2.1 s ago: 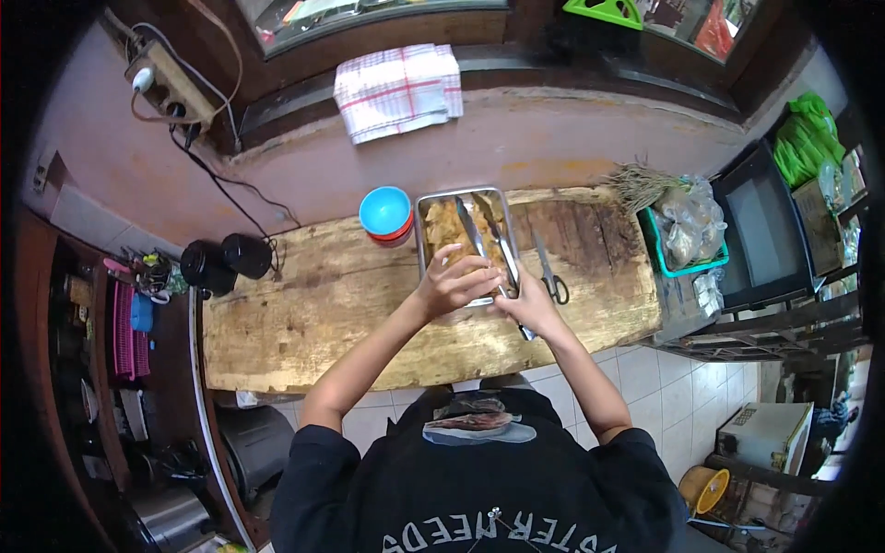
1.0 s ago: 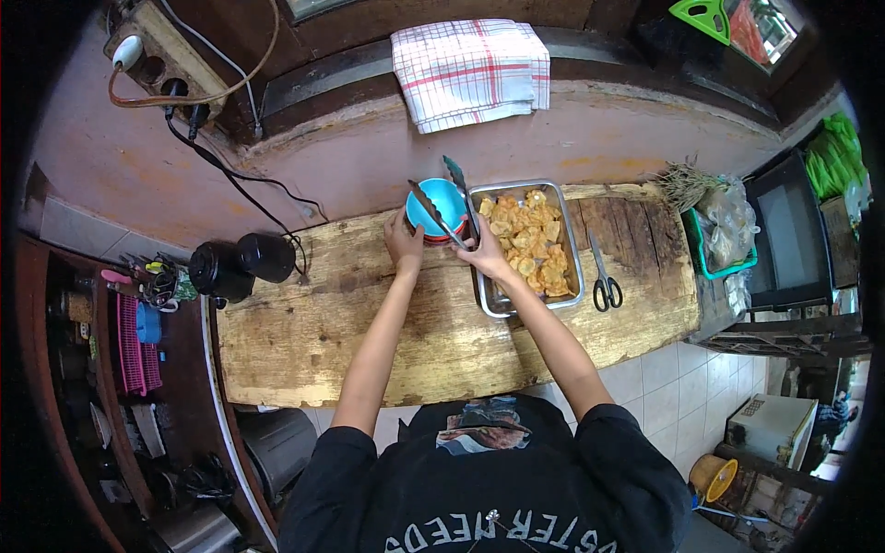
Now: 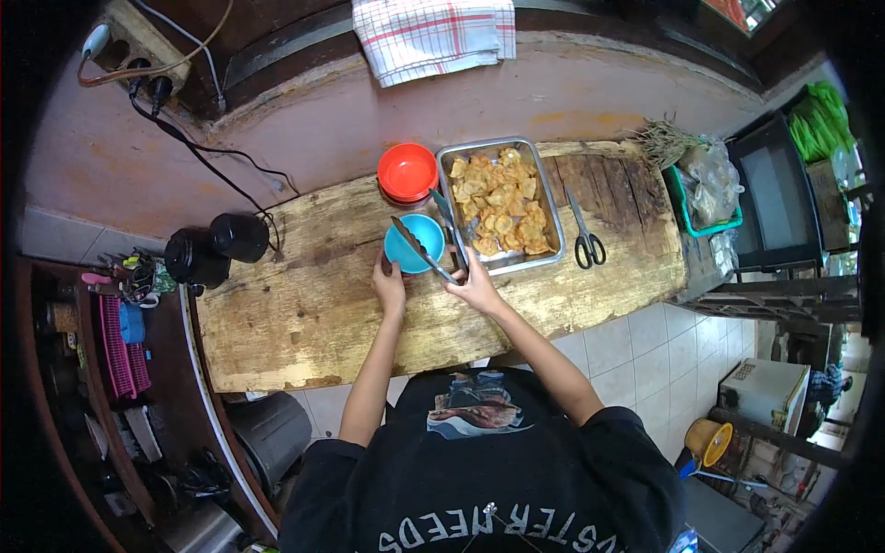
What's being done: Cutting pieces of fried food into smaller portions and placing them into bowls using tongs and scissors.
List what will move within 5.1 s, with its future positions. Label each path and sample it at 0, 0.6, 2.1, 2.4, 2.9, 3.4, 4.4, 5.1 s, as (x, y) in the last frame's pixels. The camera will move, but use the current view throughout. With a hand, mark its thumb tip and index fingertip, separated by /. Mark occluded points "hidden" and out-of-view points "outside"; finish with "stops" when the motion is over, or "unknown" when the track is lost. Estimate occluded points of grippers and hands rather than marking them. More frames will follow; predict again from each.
metal tongs: (437, 246) (530, 242) (538, 245) (492, 249) (479, 263) (486, 266) (479, 268) (478, 265)
black-handled scissors: (584, 232) (584, 232) (584, 232) (584, 232) (573, 241) (574, 239) (593, 241) (588, 250)
left hand: (397, 260)/(385, 248) (499, 287)/(497, 276) (558, 261)/(542, 258) (510, 258)/(508, 261) (488, 274)/(479, 283) (490, 273)/(485, 282) (474, 263)/(478, 283) (478, 263)/(478, 280)
right hand: (447, 284)/(455, 248) (515, 275)/(541, 259) (554, 280)/(553, 257) (540, 300)/(536, 271) (562, 267)/(579, 256) (568, 264)/(582, 258) (580, 252)/(592, 262) (574, 264)/(586, 267)

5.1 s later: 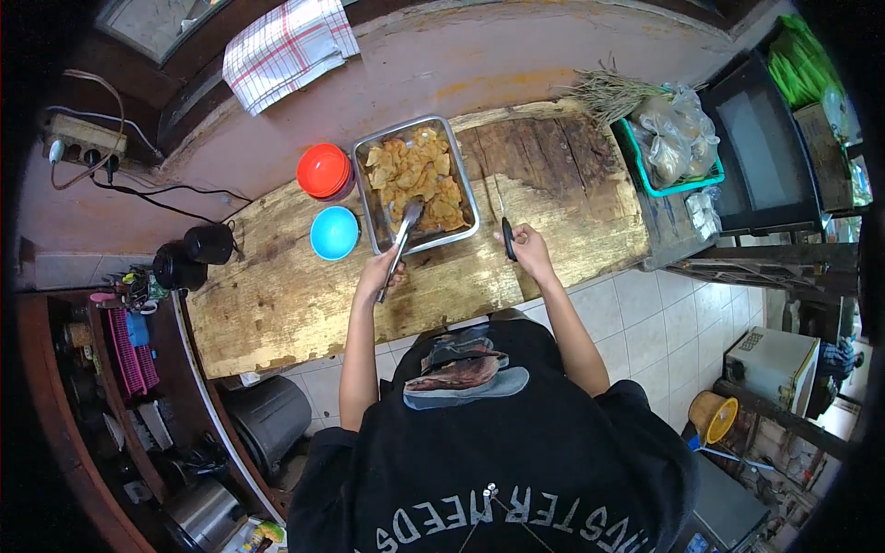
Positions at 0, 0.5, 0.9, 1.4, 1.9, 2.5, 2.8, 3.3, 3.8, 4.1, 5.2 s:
metal tongs: (398, 247) (370, 272) (347, 302) (337, 301) (336, 287) (335, 286) (336, 286) (336, 286) (332, 286) (320, 282) (380, 239)
black-handled scissors: (505, 221) (449, 261) (390, 281) (363, 288) (365, 273) (367, 268) (368, 267) (361, 264) (363, 258) (362, 257) (436, 233)
fried food piece: hidden (380, 211) (347, 244) (344, 245) (349, 235) (347, 235) (346, 236) (346, 238) (342, 240) stops
left hand: (396, 245)/(402, 262) (366, 287)/(376, 297) (344, 321)/(357, 318) (331, 318)/(344, 317) (330, 302)/(342, 308) (331, 299)/(342, 307) unknown
right hand: (496, 238)/(513, 239) (445, 280)/(459, 273) (391, 306)/(413, 287) (362, 305)/(383, 293) (370, 283)/(383, 285) (371, 277)/(388, 281) (373, 277)/(390, 281) (367, 270)/(381, 278) (368, 264)/(383, 272) (369, 262)/(380, 272) (445, 241)/(443, 258)

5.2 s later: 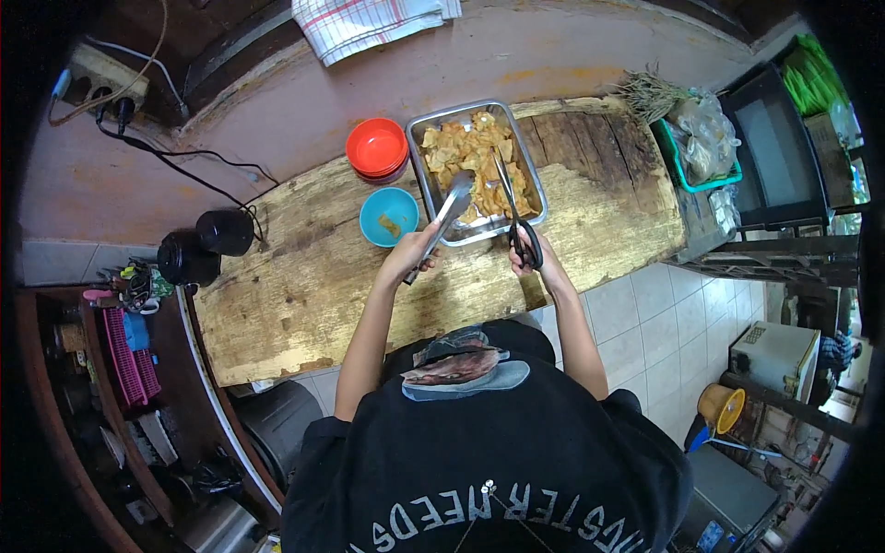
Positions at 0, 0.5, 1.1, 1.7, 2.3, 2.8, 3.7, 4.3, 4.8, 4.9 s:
metal tongs: (440, 225) (444, 226) (449, 232) (445, 226) (454, 222) (396, 252) (389, 282) (378, 278) (366, 282) (366, 279)
black-handled scissors: (516, 217) (516, 215) (520, 221) (521, 219) (523, 221) (477, 248) (445, 266) (451, 260) (461, 249) (459, 246)
fried food piece: hidden hidden hidden hidden (483, 196) (421, 195) (390, 225) (391, 220) (391, 235) (392, 233)
left hand: (435, 221)/(440, 246) (442, 226)/(444, 244) (443, 229)/(444, 253) (441, 211)/(448, 242) (451, 221)/(452, 240) (386, 267)/(398, 268) (386, 302)/(395, 292) (373, 302)/(383, 294) (353, 297)/(370, 306) (355, 296)/(370, 306)
right hand: (523, 227)/(516, 245) (522, 224)/(516, 242) (522, 232)/(519, 240) (524, 229)/(524, 240) (524, 230)/(526, 242) (480, 261)/(489, 267) (449, 276)/(459, 281) (453, 273)/(467, 274) (471, 257)/(485, 260) (470, 255)/(486, 256)

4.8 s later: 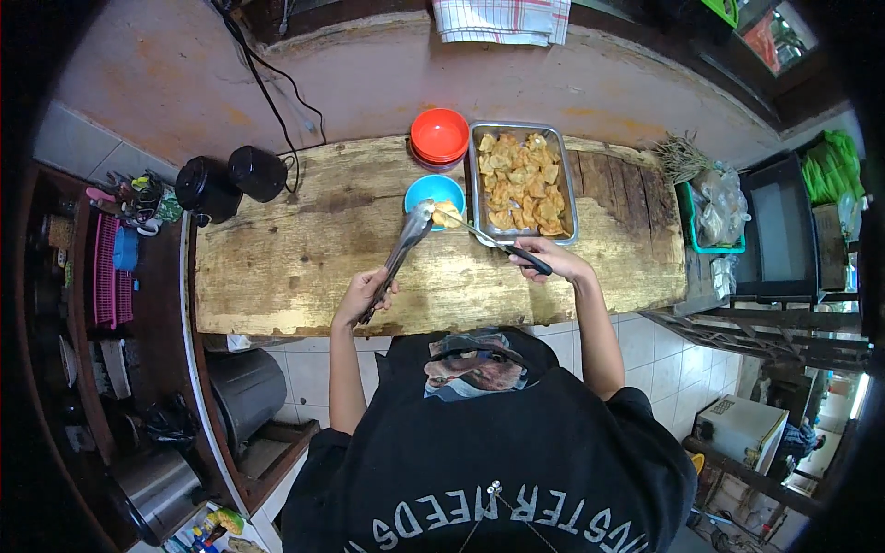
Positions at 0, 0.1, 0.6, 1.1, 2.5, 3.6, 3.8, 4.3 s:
metal tongs: (398, 257) (398, 254) (403, 254) (406, 256) (404, 243) (396, 220) (394, 226) (408, 234)
black-handled scissors: (502, 246) (501, 243) (497, 242) (500, 233) (487, 230) (481, 224) (485, 228) (486, 229)
fried food piece: (445, 214) (446, 213) (443, 210) (448, 208) (433, 197) (433, 197) (433, 197) (442, 171)
left hand: (382, 268)/(393, 282) (384, 267)/(394, 282) (383, 266)/(398, 283) (390, 269)/(403, 286) (397, 243)/(407, 267) (396, 212)/(394, 243) (387, 218)/(396, 247) (400, 231)/(412, 247)
right hand: (511, 255)/(520, 262) (511, 253)/(522, 260) (514, 250)/(514, 260) (511, 245)/(511, 255) (486, 233)/(496, 250) (481, 230)/(503, 243) (489, 234)/(505, 246) (491, 238)/(499, 252)

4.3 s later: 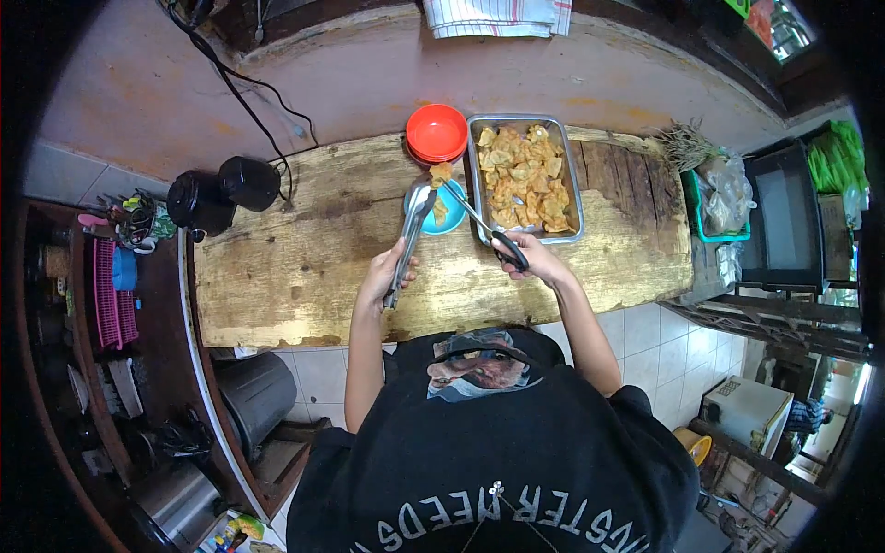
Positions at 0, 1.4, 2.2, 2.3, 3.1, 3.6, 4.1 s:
metal tongs: (409, 239) (408, 246) (418, 245) (418, 245) (415, 258) stops
black-handled scissors: (489, 232) (482, 240) (476, 238) (479, 240) (475, 246) stops
fried food piece: (441, 174) (448, 190) (451, 177) (450, 179) (450, 199) (446, 207) (445, 208)
left hand: (400, 238)/(414, 252) (396, 251)/(411, 265) (407, 250)/(421, 263) (406, 252)/(420, 263) (406, 264)/(417, 281) stops
right hand: (495, 241)/(504, 255) (483, 251)/(491, 263) (475, 247)/(486, 256) (477, 250)/(486, 259) (475, 251)/(486, 265) stops

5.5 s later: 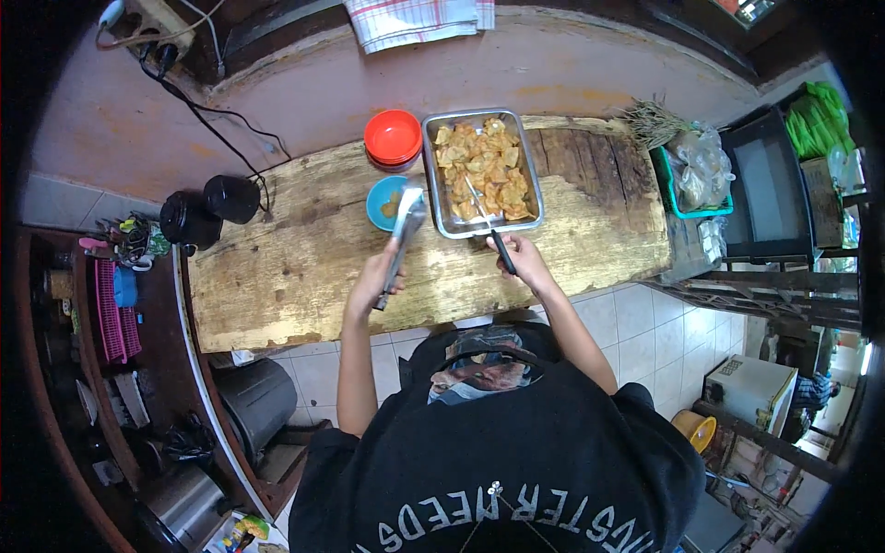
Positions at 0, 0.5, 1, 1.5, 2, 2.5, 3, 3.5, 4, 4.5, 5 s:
metal tongs: (398, 242) (452, 218) (456, 207) (455, 202) (455, 202) (454, 206) (431, 247) (389, 274) (384, 266) (380, 247) (377, 249)
black-handled scissors: (492, 231) (529, 225) (543, 223) (536, 215) (539, 221) (530, 222) (478, 223) (439, 249) (432, 249) (428, 237) (420, 238)
fried food piece: hidden hidden hidden hidden (470, 170) (471, 171) (443, 179) (396, 209) (399, 206) (402, 192) (397, 196)
left hand: (391, 238)/(402, 260) (448, 211)/(458, 234) (450, 199)/(457, 226) (450, 200)/(455, 228) (452, 200)/(455, 222) (450, 210)/(455, 230) (427, 259)/(439, 273) (379, 286)/(401, 296) (378, 276)/(393, 290) (376, 260)/(388, 272) (372, 259)/(385, 272)
right hand: (490, 241)/(501, 249) (527, 234)/(536, 245) (541, 229)/(545, 243) (535, 223)/(539, 235) (539, 229)/(543, 244) (529, 231)/(537, 245) (481, 231)/(487, 243) (441, 256)/(451, 265) (432, 258)/(445, 266) (426, 244)/(437, 256) (417, 246)/(431, 257)

